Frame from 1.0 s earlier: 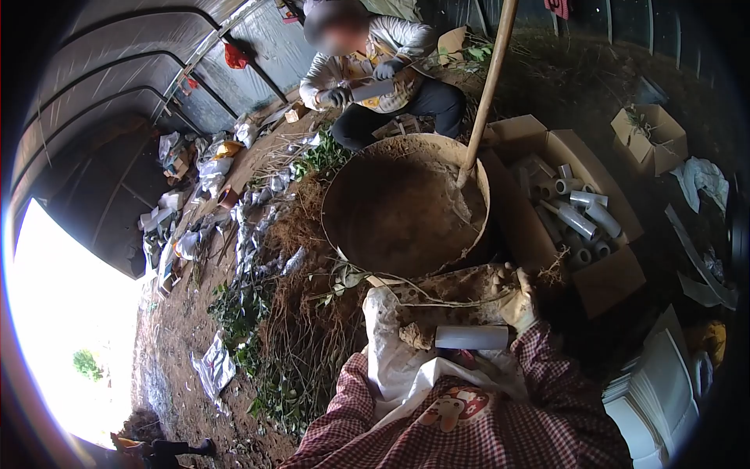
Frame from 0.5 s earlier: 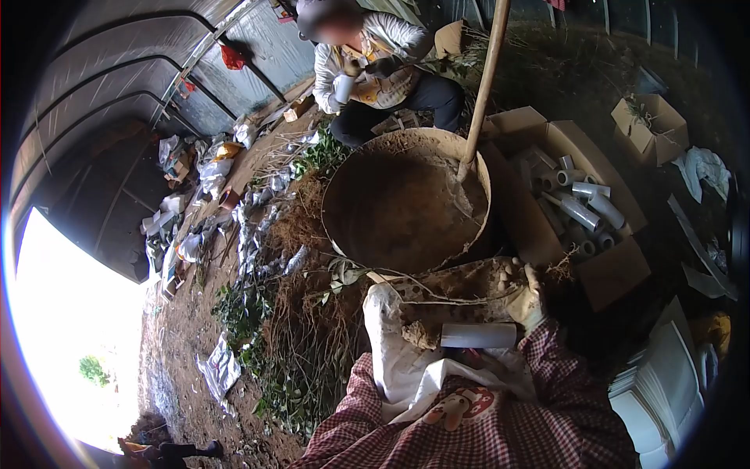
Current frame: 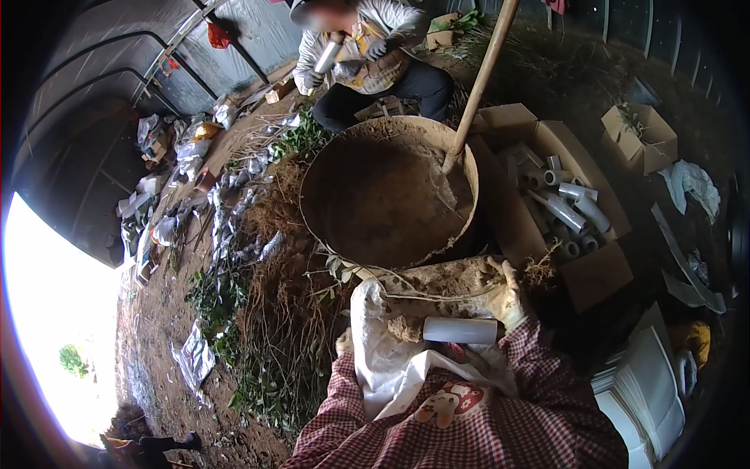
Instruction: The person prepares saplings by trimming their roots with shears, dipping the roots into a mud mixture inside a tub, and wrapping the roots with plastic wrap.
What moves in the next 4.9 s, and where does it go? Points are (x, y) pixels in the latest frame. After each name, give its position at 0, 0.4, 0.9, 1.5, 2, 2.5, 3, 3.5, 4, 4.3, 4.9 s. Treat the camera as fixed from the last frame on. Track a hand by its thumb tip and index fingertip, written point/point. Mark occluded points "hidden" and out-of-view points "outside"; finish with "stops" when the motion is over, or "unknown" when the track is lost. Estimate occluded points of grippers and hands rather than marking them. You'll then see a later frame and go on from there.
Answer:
leafy sapling with bare roots: (439, 297) (448, 294) (433, 271) (331, 229) (370, 226) (358, 225) (350, 232) (328, 275) (340, 307) (350, 301) (356, 299)
plastic wrap roll on a muddy stick: (459, 331) (459, 331) (459, 331) (447, 339) (445, 337) (442, 337) (452, 339) (459, 335) (464, 253) (415, 204) (391, 202)
left hand: (349, 324)/(354, 328) (434, 297)/(425, 264) (466, 268)/(469, 252) (363, 218)/(358, 219) (421, 235)/(416, 232) (394, 230)/(389, 228) (411, 226)/(405, 229) (377, 234)/(378, 241) (376, 255)/(376, 256) (384, 258)/(389, 257) (388, 250)/(396, 254)
right hand: (508, 262)/(490, 260) (498, 265)/(489, 259) (478, 241)/(460, 237) (476, 329)/(470, 309) (475, 321)/(471, 304) (470, 320)/(472, 305) (479, 332)/(484, 310) (451, 317)/(452, 301) (389, 216)/(393, 209) (434, 245)/(428, 254) (403, 238)/(398, 236)

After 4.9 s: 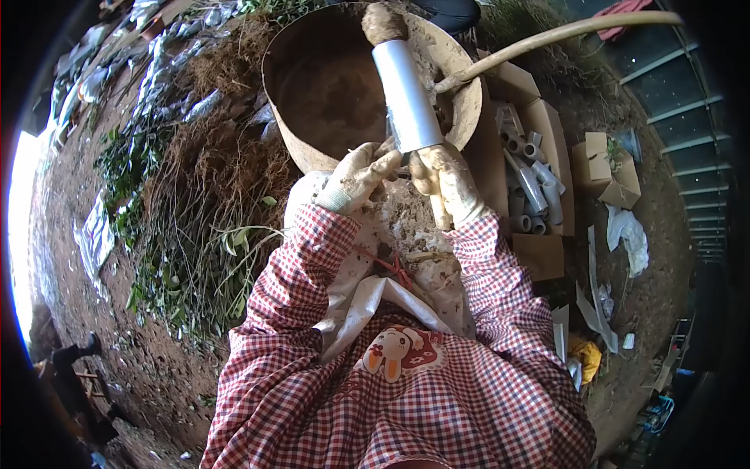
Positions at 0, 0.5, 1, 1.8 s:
leafy sapling with bare roots: (328, 199) (320, 178) (310, 137) (228, 105)
plastic wrap roll on a muddy stick: (407, 96) (453, 81) (455, 105) (428, 39)
left hand: (399, 152)/(393, 158) (376, 143)/(368, 141) (370, 103)/(369, 113) (351, 108)/(359, 78)
right hand: (428, 147)/(414, 139) (478, 131)/(471, 111) (475, 133)/(483, 134) (523, 69)/(525, 52)

